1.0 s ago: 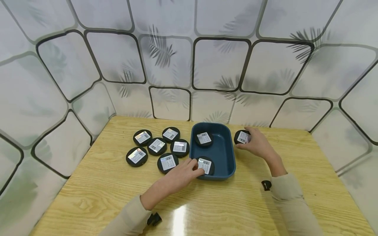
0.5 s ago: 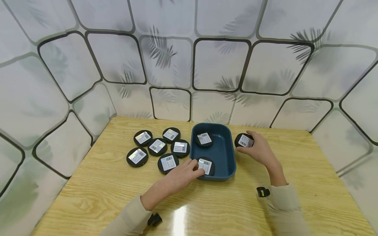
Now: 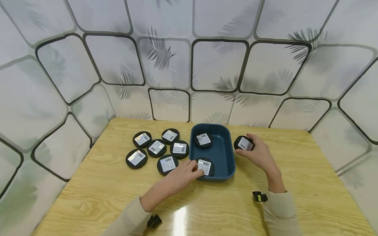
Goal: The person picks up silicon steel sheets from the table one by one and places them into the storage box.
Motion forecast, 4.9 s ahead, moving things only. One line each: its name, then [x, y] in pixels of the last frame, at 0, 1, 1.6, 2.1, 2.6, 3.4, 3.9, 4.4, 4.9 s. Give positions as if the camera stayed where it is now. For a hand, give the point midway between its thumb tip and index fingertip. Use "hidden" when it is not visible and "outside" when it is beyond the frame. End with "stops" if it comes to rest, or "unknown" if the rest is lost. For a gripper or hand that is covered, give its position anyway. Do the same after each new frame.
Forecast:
black round disc with white label: [243, 144] [246, 142] [241, 142] [234, 143] [229, 146] [224, 146] [221, 145] [218, 149] [217, 150]
right hand: [242, 141] [244, 140] [237, 140] [230, 143] [225, 145] [220, 146] [217, 145] [216, 149] [215, 148]

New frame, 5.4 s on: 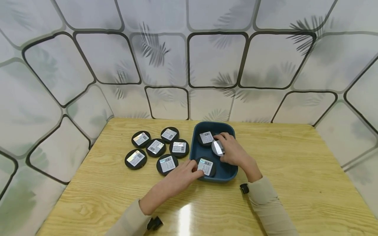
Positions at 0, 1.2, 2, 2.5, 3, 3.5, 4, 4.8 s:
right hand: [218, 147] [216, 150] [215, 148] [215, 148] [223, 149] [221, 168] [226, 178] [230, 175]

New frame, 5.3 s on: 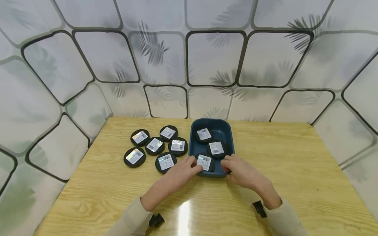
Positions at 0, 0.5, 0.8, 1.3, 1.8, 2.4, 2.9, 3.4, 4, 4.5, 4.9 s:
left hand: [198, 169] [199, 170] [199, 170] [195, 166] [191, 161] [182, 165] [179, 165] [178, 162] [176, 161] stops

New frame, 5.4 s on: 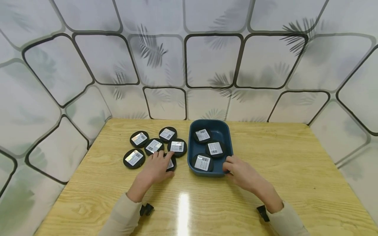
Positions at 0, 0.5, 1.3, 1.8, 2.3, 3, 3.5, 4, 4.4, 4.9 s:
black round disc with white label: [168, 163] [169, 163] [170, 164] [173, 164] [178, 163] [193, 160] [198, 158] [204, 158] stops
left hand: [174, 162] [174, 162] [176, 162] [177, 159] [183, 154] [198, 153] [203, 154] [208, 155] stops

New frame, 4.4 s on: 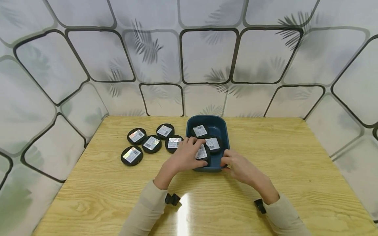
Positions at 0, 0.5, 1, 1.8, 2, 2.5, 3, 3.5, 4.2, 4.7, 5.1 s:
left hand: [206, 152] [206, 153] [205, 153] [206, 154] [206, 154] [206, 154] [206, 154] [204, 153] [201, 149] [199, 147] [190, 139]

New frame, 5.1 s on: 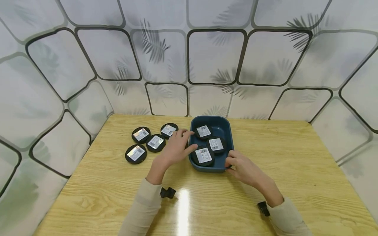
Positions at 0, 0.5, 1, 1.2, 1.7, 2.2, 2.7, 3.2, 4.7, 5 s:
black round disc with white label: [136, 154] [136, 154] hidden hidden hidden [143, 152] [140, 153] [140, 152] [143, 152] [144, 151]
left hand: [195, 140] [174, 134] [154, 139] [150, 144] [150, 145] [149, 146] [144, 149] [142, 150] [148, 151] [149, 150]

